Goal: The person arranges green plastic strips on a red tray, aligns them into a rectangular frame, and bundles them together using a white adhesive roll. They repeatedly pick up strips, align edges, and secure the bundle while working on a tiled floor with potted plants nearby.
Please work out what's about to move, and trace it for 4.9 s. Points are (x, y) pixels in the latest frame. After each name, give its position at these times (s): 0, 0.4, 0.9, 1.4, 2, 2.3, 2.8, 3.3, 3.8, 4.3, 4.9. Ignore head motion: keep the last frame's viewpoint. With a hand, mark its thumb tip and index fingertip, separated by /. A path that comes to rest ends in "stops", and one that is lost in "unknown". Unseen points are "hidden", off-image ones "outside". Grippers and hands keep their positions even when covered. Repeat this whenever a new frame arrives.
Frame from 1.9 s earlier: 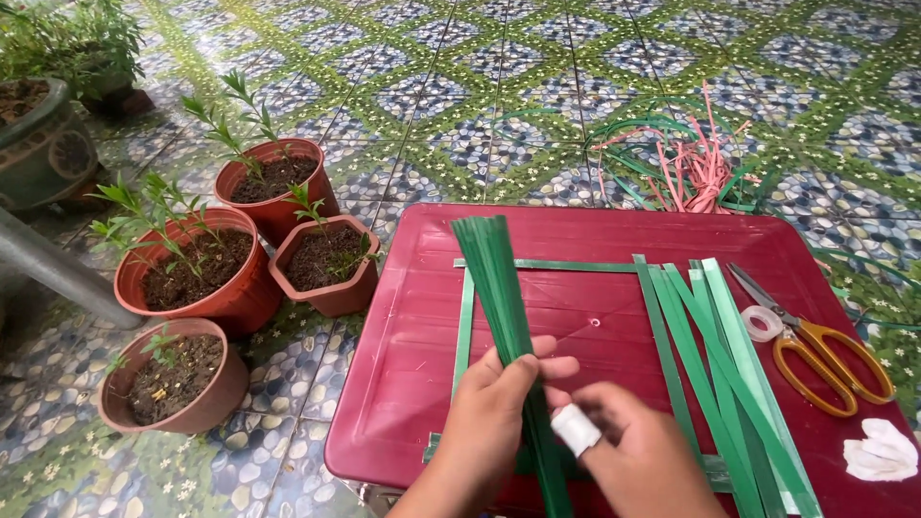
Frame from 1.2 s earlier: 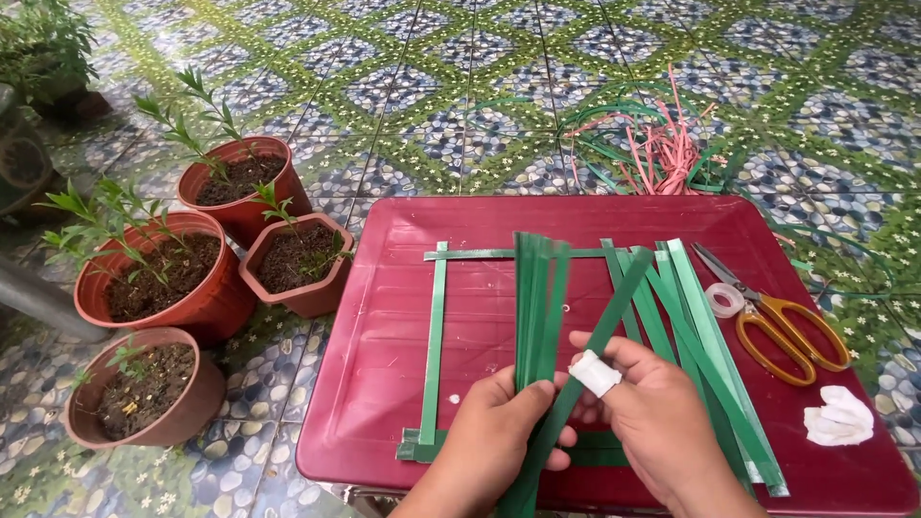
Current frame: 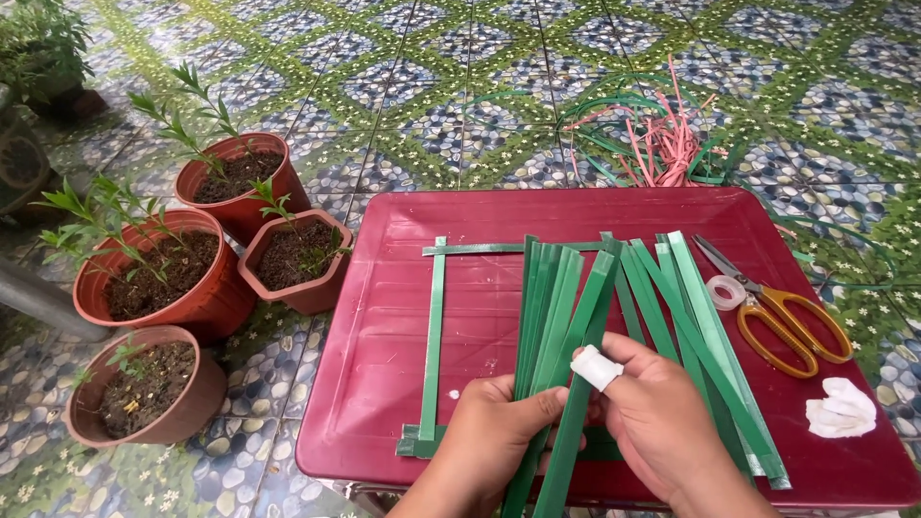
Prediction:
bundle of green plastic strips: (557, 374) (556, 379) (555, 379) (559, 381) (556, 378) (560, 379) (568, 376) (574, 377) (576, 378) (579, 379) (586, 383)
left hand: (570, 388)/(576, 395) (564, 381)/(579, 400) (570, 383)/(574, 401) (573, 382)/(572, 389) (578, 392)/(568, 385) (574, 387)/(576, 382) (552, 372)/(560, 382) (541, 372)/(573, 379) (556, 371)/(568, 392) (567, 383)/(570, 394) (566, 385)/(576, 398)
right hand: (574, 355)/(561, 353) (583, 351)/(580, 351) (571, 352)/(561, 357) (580, 354)/(579, 326) (577, 357)/(572, 335) (578, 359)/(578, 343) (587, 355)/(590, 329) (588, 352)/(578, 333) (593, 348)/(581, 336) (601, 360)/(616, 340) (609, 366)/(621, 340)

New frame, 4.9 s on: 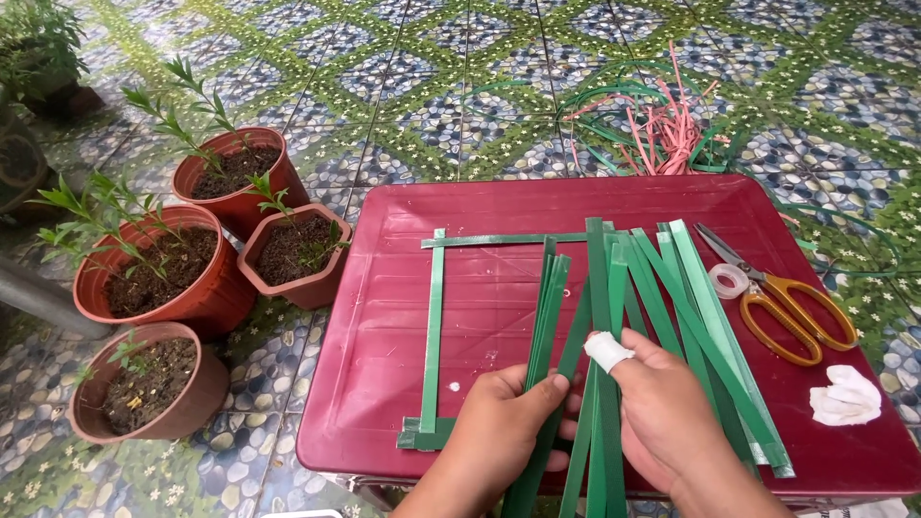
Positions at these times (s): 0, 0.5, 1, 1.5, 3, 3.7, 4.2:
bundle of green plastic strips: (587, 374) (600, 374) (586, 375) (606, 374) (609, 377) (607, 378) (582, 372)
left hand: (567, 376)/(577, 389) (544, 389)/(575, 387) (577, 387)/(581, 400) (547, 376)/(566, 381) (561, 366)/(587, 380) (576, 385)/(582, 420) (608, 404)/(598, 434)
right hand: (610, 356)/(623, 330) (611, 355)/(642, 337) (598, 356)/(615, 336) (609, 356)/(651, 332) (613, 356)/(646, 341) (609, 361)/(590, 322) (579, 350)/(559, 344)

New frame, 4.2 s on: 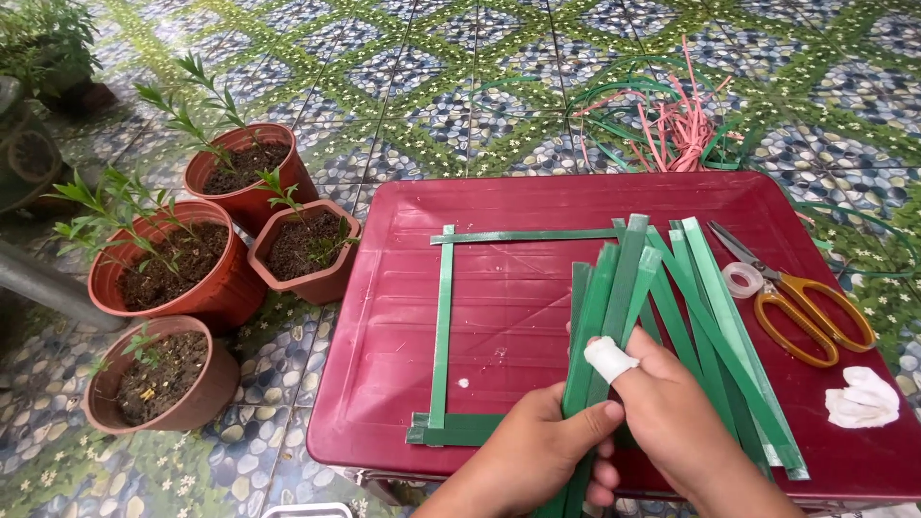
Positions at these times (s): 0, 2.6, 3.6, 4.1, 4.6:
bundle of green plastic strips: (593, 371) (426, 391) (485, 336) (46, 476) outside
left hand: (619, 404)/(608, 433) (322, 257)/(337, 253) (505, 381)/(517, 376) (109, 489)/(116, 484) outside
right hand: (590, 348)/(569, 343) (466, 513)/(476, 511) (481, 496)/(458, 461) outside/(469, 512) (475, 487)/(456, 488)

